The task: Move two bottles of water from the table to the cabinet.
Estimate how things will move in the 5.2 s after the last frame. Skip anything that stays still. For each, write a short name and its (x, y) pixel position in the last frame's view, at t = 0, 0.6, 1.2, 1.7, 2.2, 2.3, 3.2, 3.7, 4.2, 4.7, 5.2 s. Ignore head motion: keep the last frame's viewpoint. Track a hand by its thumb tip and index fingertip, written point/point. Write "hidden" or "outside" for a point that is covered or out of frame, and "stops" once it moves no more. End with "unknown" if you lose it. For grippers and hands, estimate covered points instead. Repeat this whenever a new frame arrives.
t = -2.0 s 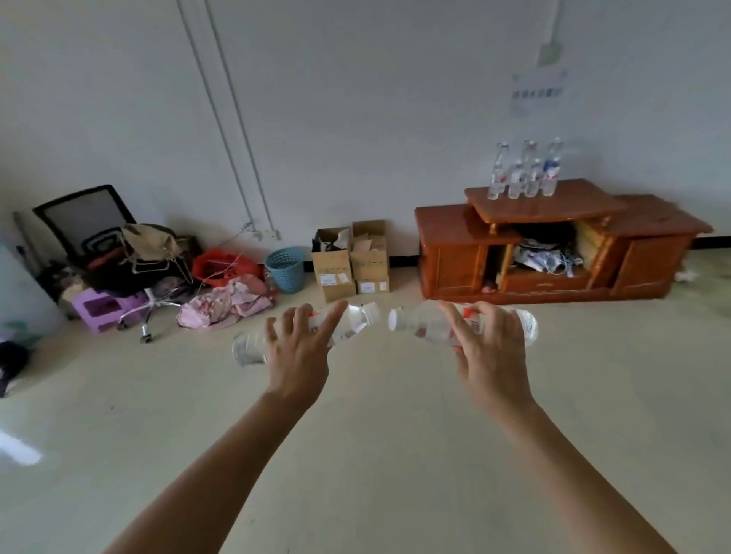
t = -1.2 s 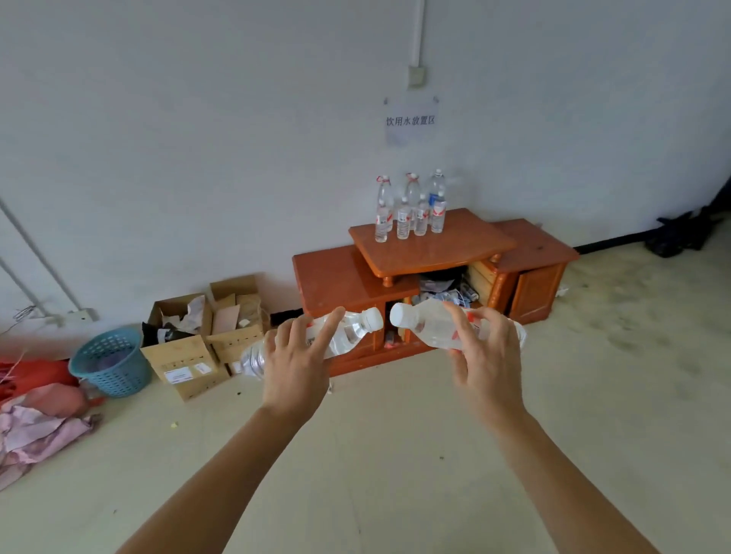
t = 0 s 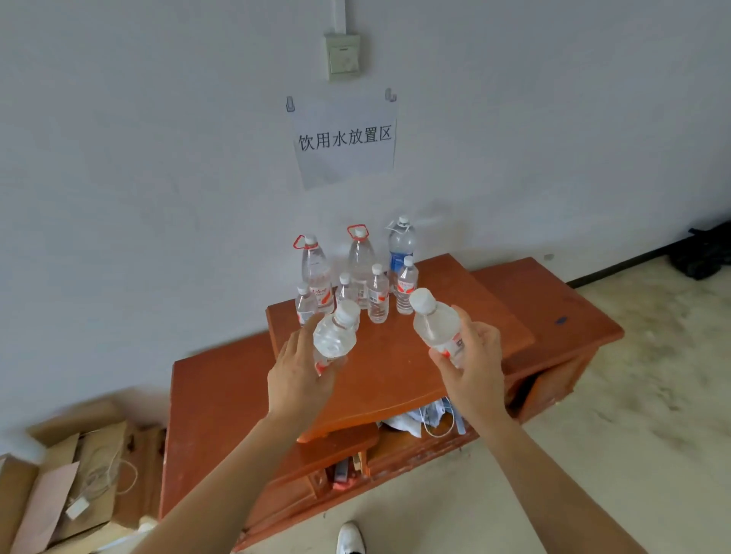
small water bottle with white cap: (333, 340) (321, 325) (321, 320) (320, 327) (324, 321) (324, 321) hidden hidden hidden hidden hidden
small water bottle with white cap: (440, 328) (378, 306) (351, 313) (357, 313) (358, 313) (358, 313) hidden hidden hidden hidden hidden
left hand: (346, 358)/(320, 316) (334, 337)/(308, 322) (331, 332)/(306, 319) (329, 337)/(303, 329) (280, 374)/(249, 380) (229, 396)/(185, 402) unknown
right hand: (431, 352)/(454, 308) (371, 320)/(385, 301) (349, 327)/(359, 310) (355, 330)/(367, 306) (329, 346)/(324, 331) (290, 349)/(281, 333) unknown

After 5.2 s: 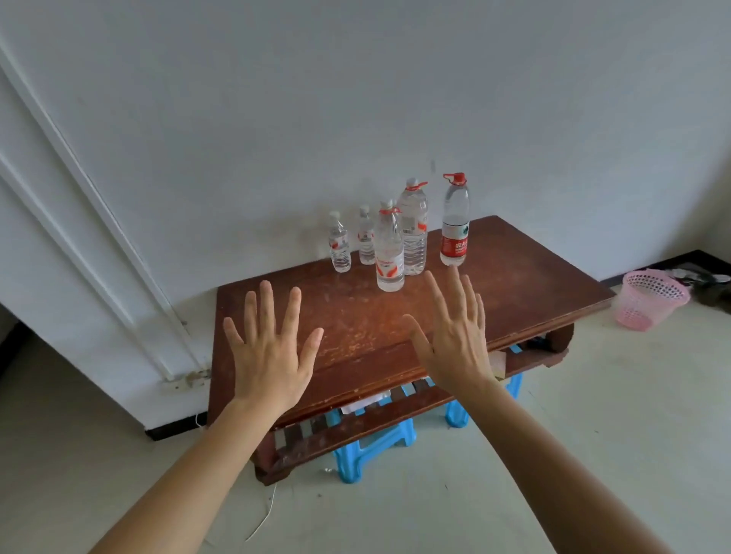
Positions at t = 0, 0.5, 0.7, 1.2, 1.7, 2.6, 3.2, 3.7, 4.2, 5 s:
small water bottle with white cap: (339, 243) (339, 243) (339, 243) (339, 243) (314, 253) (305, 275) (300, 290) (296, 306) (290, 277) (412, 219)
small water bottle with white cap: (367, 236) (367, 236) (367, 236) (367, 236) (367, 236) (353, 282) (355, 285) (354, 290) (356, 263) (491, 237)
left hand: (316, 328)/(290, 292) (308, 232)/(296, 210) (309, 230)/(298, 212) (342, 217)/(331, 201) (309, 222)/(309, 213) (311, 259)/(294, 234) (312, 275)/(284, 246) (315, 283)/(294, 281) (302, 266)/(284, 255) (388, 225)/(379, 184)
right hand: (410, 313)/(431, 270) (361, 230)/(375, 200) (347, 235)/(357, 207) (348, 229)/(356, 203) (345, 224)/(374, 204) (342, 273)/(358, 245) (336, 278)/(357, 263) (339, 283)/(357, 267) (339, 255)/(359, 245) (474, 243)/(476, 193)

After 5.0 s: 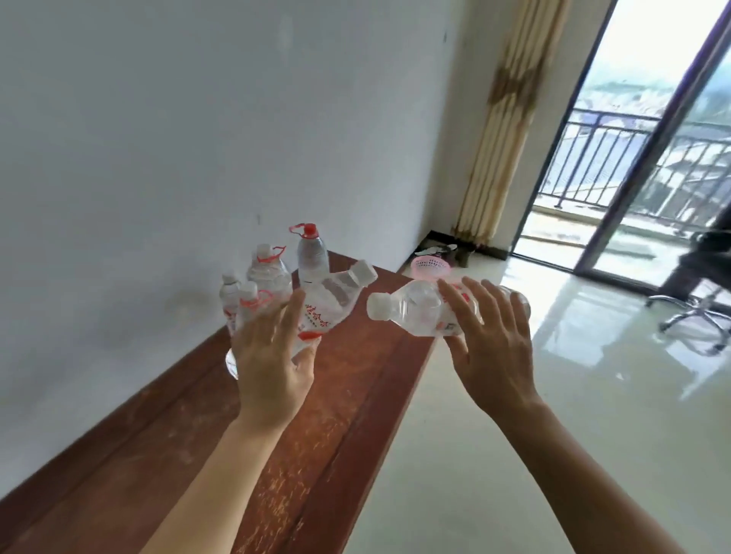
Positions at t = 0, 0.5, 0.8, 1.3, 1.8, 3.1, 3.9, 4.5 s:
small water bottle with white cap: (320, 308) outside outside hidden hidden hidden hidden hidden
small water bottle with white cap: (443, 308) outside hidden hidden hidden hidden hidden hidden
left hand: (317, 339)/(294, 290) outside outside unknown
right hand: (450, 328)/(452, 277) outside unknown

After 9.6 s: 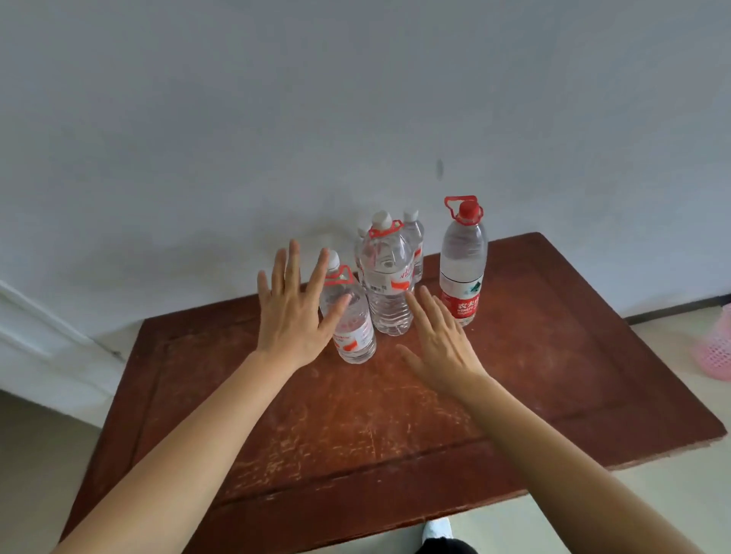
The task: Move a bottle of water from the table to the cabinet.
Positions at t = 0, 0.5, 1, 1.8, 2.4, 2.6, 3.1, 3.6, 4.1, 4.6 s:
tall water bottle with white cap and red handle: (347, 313) (338, 317) (276, 374) (283, 380) (294, 477) outside hidden hidden hidden hidden
left hand: (346, 291)/(321, 248) (332, 282)/(315, 266) (231, 376)/(205, 377) (279, 406)/(245, 367) (297, 503)/(249, 480) outside unknown
right hand: (396, 344)/(410, 287) (344, 354)/(358, 301) (291, 384)/(287, 338) (301, 382)/(278, 345) (322, 472)/(290, 441) outside/(197, 529) unknown

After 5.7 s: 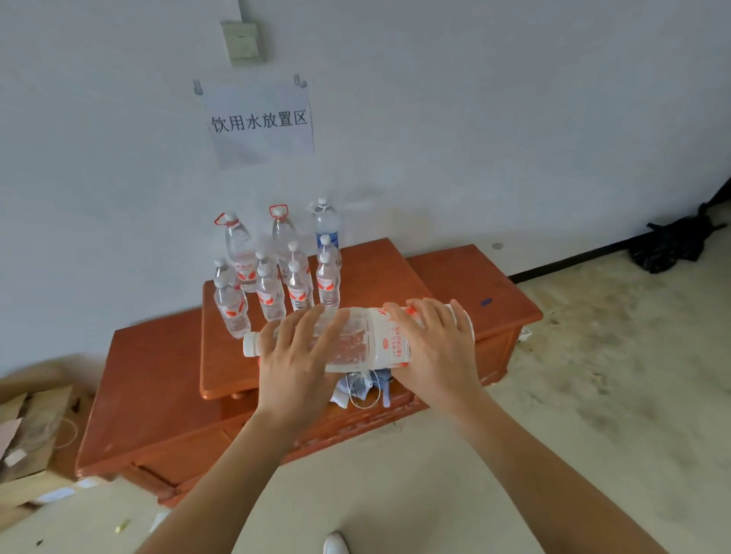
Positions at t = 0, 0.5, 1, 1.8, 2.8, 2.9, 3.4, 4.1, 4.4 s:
tall water bottle with white cap and red handle: (362, 339) (382, 221) (394, 216) (363, 213) (366, 186) (366, 186) hidden hidden hidden
left hand: (330, 365)/(339, 313) (363, 250)/(362, 211) (355, 208)/(354, 214) (346, 208)/(352, 196) (216, 126)/(180, 116) (180, 139)/(133, 129) unknown
right hand: (388, 364)/(394, 305) (398, 248)/(407, 210) (404, 241)/(407, 216) (355, 244)/(365, 231) (270, 128)/(260, 109) (241, 138)/(226, 116) outside unknown

